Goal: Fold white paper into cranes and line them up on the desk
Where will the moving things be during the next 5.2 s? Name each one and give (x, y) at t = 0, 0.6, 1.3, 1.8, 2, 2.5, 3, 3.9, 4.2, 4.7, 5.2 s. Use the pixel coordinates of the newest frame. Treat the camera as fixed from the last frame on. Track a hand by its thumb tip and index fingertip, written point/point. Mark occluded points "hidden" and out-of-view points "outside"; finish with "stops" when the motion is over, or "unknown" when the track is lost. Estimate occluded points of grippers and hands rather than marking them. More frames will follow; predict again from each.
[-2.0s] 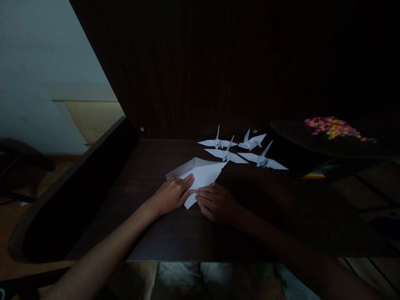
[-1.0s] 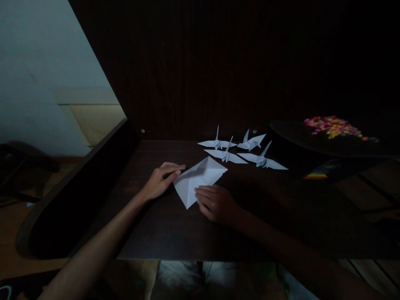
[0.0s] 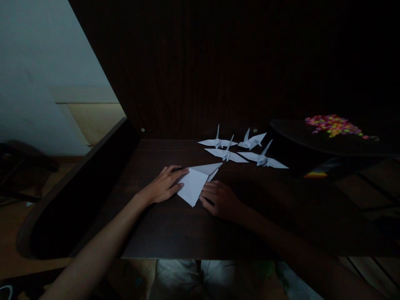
white folded paper sheet: (197, 181) (193, 183) (192, 181) (190, 186) (192, 187) (195, 187) (194, 188) (192, 188) (190, 187) (191, 188) (194, 181)
left hand: (182, 184)/(189, 171) (177, 187)/(185, 180) (184, 200)/(182, 173) (183, 197)/(188, 166) (182, 202)/(193, 169) (196, 200)/(197, 172) (196, 207)/(199, 177) (191, 190)/(193, 171) (184, 181)/(179, 176) (185, 176)/(182, 174) (187, 173)/(185, 172)
right hand: (201, 198)/(201, 200) (198, 200)/(203, 199) (203, 193)/(200, 186) (198, 206)/(193, 193) (197, 208)/(195, 197) (206, 205)/(202, 202) (212, 188)/(206, 188) (204, 199)/(202, 200) (203, 198)/(203, 196) (205, 194)/(204, 194) (207, 185)/(209, 187)

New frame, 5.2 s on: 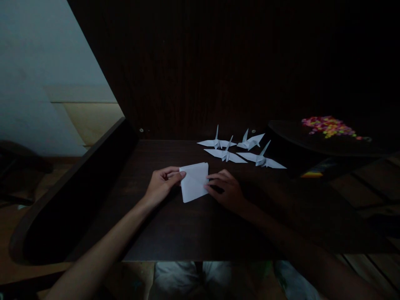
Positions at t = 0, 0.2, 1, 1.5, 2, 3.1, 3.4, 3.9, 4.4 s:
white folded paper sheet: (194, 182) (196, 181) (199, 190) (210, 194) (215, 195) (207, 206) stops
left hand: (187, 173)/(185, 173) (186, 174)/(183, 173) (184, 173)/(184, 172) (194, 181)/(194, 176) (198, 187)/(196, 182) (193, 191)/(199, 189) (190, 191)/(199, 190) (191, 193)/(199, 187) (195, 196)/(196, 189)
right hand: (207, 186)/(209, 188) (209, 182)/(217, 175) (217, 178)/(213, 184) (213, 186)/(212, 178) (214, 182)/(216, 170) (207, 196)/(203, 187) (207, 198)/(202, 189) (208, 198)/(202, 189) (211, 199)/(204, 190)

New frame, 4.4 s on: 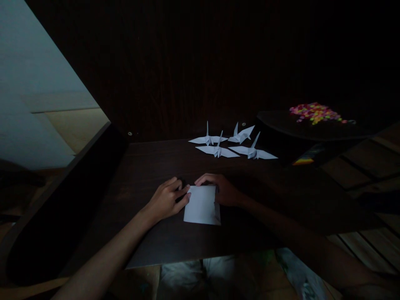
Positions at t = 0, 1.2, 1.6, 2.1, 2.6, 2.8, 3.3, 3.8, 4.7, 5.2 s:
white folded paper sheet: (202, 205) (203, 204) (203, 204) (203, 205) (203, 205) (203, 205) (200, 203) (201, 210) (194, 194) (190, 205)
left hand: (189, 196)/(191, 188) (192, 197)/(192, 188) (193, 202)/(196, 192) (191, 230)/(200, 195) (195, 214)/(200, 194) (193, 213)/(202, 195) (196, 206)/(197, 186) (197, 212)/(190, 194) (190, 186)/(191, 187) (186, 184)/(187, 190)
right hand: (205, 196)/(197, 189) (204, 186)/(203, 188) (203, 186)/(202, 188) (203, 187)/(200, 189) (210, 190)/(205, 192) (216, 190)/(213, 193) (206, 195)/(211, 188) (202, 197)/(203, 191) (202, 182)/(205, 182) (200, 191)/(202, 196)

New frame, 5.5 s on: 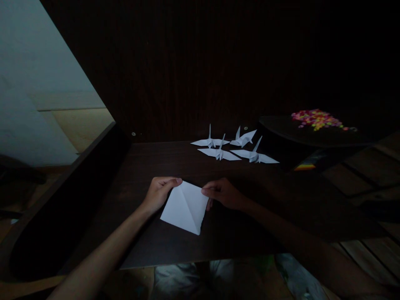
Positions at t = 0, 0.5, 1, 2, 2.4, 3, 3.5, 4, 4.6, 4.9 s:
white folded paper sheet: (186, 208) (189, 202) (191, 196) (189, 180) (193, 175) (191, 177) (199, 182) (196, 187) stops
left hand: (182, 181)/(182, 190) (190, 188)/(189, 194) (192, 194)/(191, 193) (183, 175)/(185, 186) (193, 188)/(193, 194) (180, 176)/(169, 159) (190, 194)/(196, 189) (192, 205)/(198, 192) (192, 197)/(199, 190) (192, 200)/(199, 191)
right hand: (202, 191)/(202, 199) (203, 188)/(203, 197) (204, 183)/(205, 189) (202, 184)/(206, 190) (206, 178)/(209, 185) (209, 185)/(207, 185) (203, 195)/(201, 194) (197, 206)/(198, 204) (203, 199)/(200, 193) (204, 197)/(199, 194)

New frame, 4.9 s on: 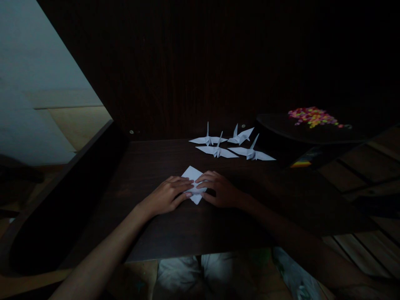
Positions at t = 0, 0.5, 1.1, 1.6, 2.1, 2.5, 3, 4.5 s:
left hand: (190, 196)/(196, 188) (195, 194)/(198, 179) (188, 194)/(195, 174) (186, 184)/(194, 175) (188, 181)/(192, 173) (181, 180)/(184, 171) (180, 182)/(186, 170) (188, 191)/(199, 174)
right hand: (202, 194)/(197, 191) (199, 190)/(197, 190) (199, 192)/(194, 184) (199, 184)/(193, 178) (194, 186)/(193, 177) (200, 183)/(197, 172) (199, 184)/(198, 169) (199, 196)/(194, 181)

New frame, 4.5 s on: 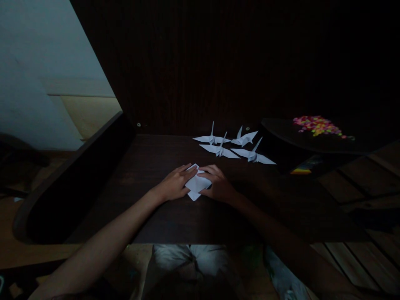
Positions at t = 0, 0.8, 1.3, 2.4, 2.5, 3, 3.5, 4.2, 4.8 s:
left hand: (188, 186)/(200, 171) (187, 189)/(198, 167) (190, 199)/(200, 174) (184, 177)/(190, 169) (184, 179)/(190, 169) (184, 189)/(191, 171) (184, 193)/(188, 181) (185, 191)/(189, 183) (185, 182)/(192, 171)
right hand: (198, 191)/(195, 177) (200, 196)/(196, 172) (210, 203)/(206, 181) (197, 180)/(193, 170) (197, 180)/(192, 171) (197, 184)/(191, 172) (196, 195)/(191, 175) (201, 191)/(193, 178) (202, 190)/(194, 177)

